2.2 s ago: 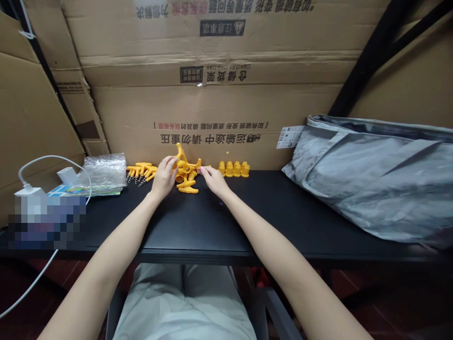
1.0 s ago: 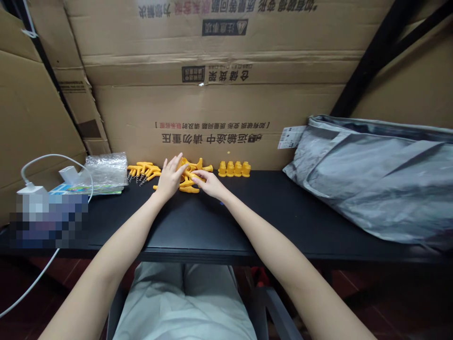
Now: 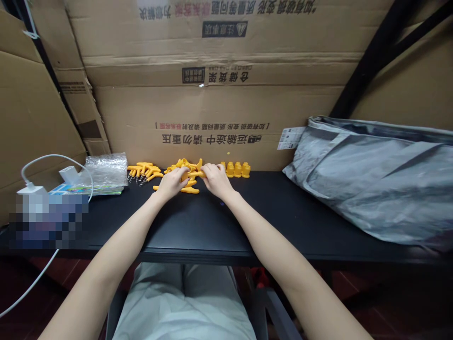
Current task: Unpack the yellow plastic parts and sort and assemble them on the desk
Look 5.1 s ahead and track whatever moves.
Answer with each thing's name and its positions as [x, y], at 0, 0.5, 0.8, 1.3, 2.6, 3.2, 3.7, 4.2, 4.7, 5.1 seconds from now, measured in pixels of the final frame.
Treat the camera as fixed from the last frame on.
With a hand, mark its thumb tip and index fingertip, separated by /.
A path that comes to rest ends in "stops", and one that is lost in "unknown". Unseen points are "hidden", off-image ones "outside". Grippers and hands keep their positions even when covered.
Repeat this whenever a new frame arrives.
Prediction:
yellow T-handle corkscrew: [184, 174] [184, 176] [183, 176] [180, 176] [139, 163] [144, 165] stops
yellow plastic corkscrew cap: [202, 174] [203, 175] [204, 174] [207, 172] [223, 176] stops
yellow T-handle corkscrew: [156, 188] [156, 188] [156, 188] [156, 188] [156, 188] [156, 188] [156, 188] [156, 188] [166, 183] [161, 169]
yellow plastic corkscrew cap: hidden hidden hidden hidden [167, 178] [167, 178] [167, 178] [167, 178] [168, 179] [165, 162]
left hand: [187, 179]/[188, 172] [185, 180]/[187, 174] [188, 180]/[187, 175] [183, 180]/[183, 174] [152, 169]/[150, 160] [152, 174]/[153, 171] [148, 173]/[150, 168] [146, 176]/[148, 173] [168, 183]/[164, 185] [162, 175]/[161, 175]
right hand: [203, 175]/[199, 171] [201, 177]/[198, 176] [203, 174]/[199, 172] [209, 175]/[206, 172] [226, 181]/[225, 182] [220, 183]/[220, 183] [219, 184]/[219, 183] [218, 184]/[218, 183] [201, 189]/[199, 187] [201, 189]/[199, 188]

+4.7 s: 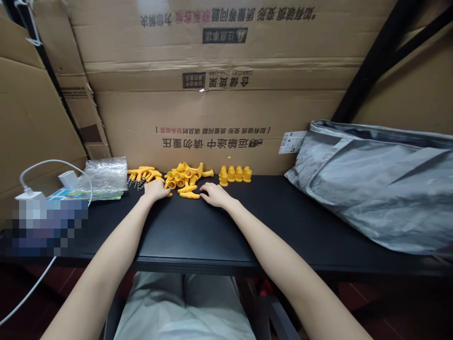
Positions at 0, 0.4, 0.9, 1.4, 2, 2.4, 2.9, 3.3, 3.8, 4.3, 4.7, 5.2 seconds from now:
yellow T-handle corkscrew: [164, 193] [159, 178] [181, 176] [183, 177] [182, 181] [181, 181] [169, 176] [148, 169] [140, 165] [136, 164] [141, 169] [140, 170]
yellow plastic corkscrew cap: [168, 183] [165, 167] [196, 180] [202, 180] [202, 178] [201, 179] [226, 170] [236, 179] [233, 180] stops
left hand: [168, 188]/[164, 190] [162, 180]/[161, 179] [177, 178]/[181, 176] [179, 180]/[182, 171] [183, 186]/[184, 180] [181, 185]/[181, 177] [173, 178]/[172, 173] [152, 174]/[154, 168] [151, 174]/[147, 162] [142, 174]/[144, 169] [144, 179]/[149, 173] [148, 182]/[150, 176]
right hand: [201, 194]/[199, 192] [201, 194]/[200, 193] [200, 180]/[199, 168] [197, 183]/[196, 179] [205, 178]/[199, 179] [197, 184]/[195, 177] [224, 171]/[226, 169] [235, 182]/[236, 180] [235, 184]/[232, 185] [233, 185]/[231, 185] [227, 185]/[226, 185] [223, 184]/[222, 187]

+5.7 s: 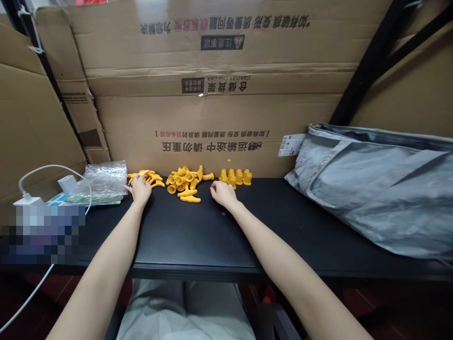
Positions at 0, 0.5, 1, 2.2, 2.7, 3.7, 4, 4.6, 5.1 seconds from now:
yellow T-handle corkscrew: [200, 174] [200, 174] [201, 174] [205, 172] [184, 163] [182, 181] [182, 184] stops
yellow plastic corkscrew cap: [210, 177] [209, 177] [208, 177] [201, 163] [202, 171] [201, 182] [201, 184] stops
left hand: [146, 182]/[149, 177] [165, 189]/[172, 176] [167, 188]/[174, 178] [169, 187]/[170, 176] [181, 180]/[181, 165] [181, 186]/[182, 175] [182, 188]/[184, 177] stops
right hand: [212, 188]/[212, 189] [210, 182]/[206, 177] [212, 180]/[208, 176] [202, 166]/[197, 158] [203, 176]/[199, 169] [199, 185]/[195, 179] [202, 187]/[196, 182] stops

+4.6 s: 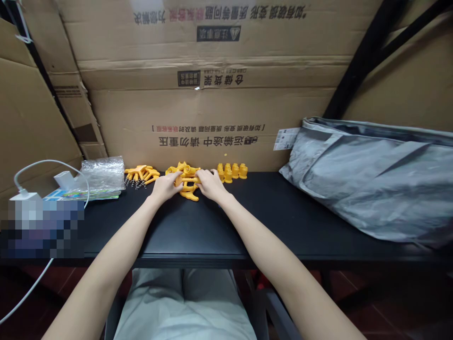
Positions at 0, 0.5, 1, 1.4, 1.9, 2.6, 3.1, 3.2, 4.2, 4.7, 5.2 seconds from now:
yellow T-handle corkscrew: [180, 179] [180, 179] [180, 179] [178, 178] [166, 172] [148, 167] [144, 167] [142, 167] [140, 171] hidden hidden
yellow plastic corkscrew cap: [199, 179] [199, 179] [200, 178] [198, 178] [238, 169] [237, 176] stops
left hand: [181, 184]/[182, 172] [181, 183]/[182, 173] [181, 184]/[181, 173] [178, 183]/[179, 172] [166, 176]/[165, 172] [155, 170]/[151, 164] [150, 169]/[149, 167] [154, 174]/[149, 167] [153, 180]/[151, 176] [154, 179]/[154, 174] [172, 175]/[176, 174]
right hand: [199, 183]/[194, 179] [200, 180]/[195, 177] [201, 179]/[196, 175] [197, 181]/[195, 178] [234, 168]/[237, 167] [241, 181]/[239, 178] [242, 179]/[238, 179] [242, 179]/[237, 179] [239, 175]/[234, 175] [201, 187]/[192, 184] [204, 183]/[197, 185]

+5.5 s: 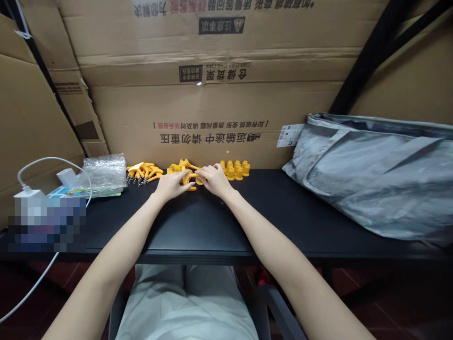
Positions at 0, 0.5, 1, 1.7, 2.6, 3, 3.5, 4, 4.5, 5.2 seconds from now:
yellow T-handle corkscrew: [186, 178] [181, 174] [179, 173] [181, 173] [157, 167] [150, 164] [149, 162] [147, 167] [147, 168] hidden
yellow plastic corkscrew cap: [200, 177] [200, 175] [199, 173] [201, 174] [253, 172] [248, 172] stops
yellow plastic corkscrew cap: hidden hidden hidden hidden [200, 180] [200, 180] [200, 180] [200, 180] [200, 179] [208, 175]
left hand: [190, 181]/[189, 170] [181, 178]/[182, 166] [180, 177]/[181, 166] [181, 178]/[181, 168] [159, 172]/[158, 169] [155, 170]/[153, 164] [151, 166]/[151, 162] [152, 170]/[150, 167] [157, 176]/[154, 169] [156, 180]/[160, 175]
right hand: [198, 176]/[194, 175] [198, 176]/[193, 172] [199, 175]/[192, 170] [201, 176]/[196, 172] [252, 177]/[252, 172] [252, 178]/[250, 173] [253, 176]/[249, 172] [254, 172]/[250, 167] [199, 181]/[198, 173] [205, 178]/[204, 174]

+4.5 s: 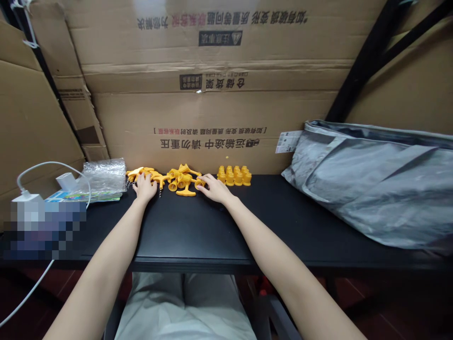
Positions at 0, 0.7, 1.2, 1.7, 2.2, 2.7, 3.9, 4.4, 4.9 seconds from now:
yellow T-handle corkscrew: [205, 181] [200, 182] [186, 168] [180, 177] [180, 179] [180, 179] [147, 174] stops
yellow plastic corkscrew cap: [200, 184] [208, 180] [202, 173] [198, 181] [199, 179] [199, 180] [208, 176] [222, 173] [222, 184]
left hand: [156, 181]/[154, 174] [155, 185]/[159, 180] [174, 179]/[174, 165] [176, 181]/[179, 172] [181, 182]/[182, 174] [181, 182]/[183, 175] [152, 182]/[153, 174] [153, 182]/[153, 175] [163, 179]/[168, 175]
right hand: [199, 186]/[197, 178] [205, 183]/[203, 180] [202, 178]/[199, 179] [194, 183]/[191, 178] [199, 180]/[194, 176] [197, 182]/[193, 177] [204, 178]/[204, 175] [217, 172]/[219, 171] [222, 180]/[225, 179]

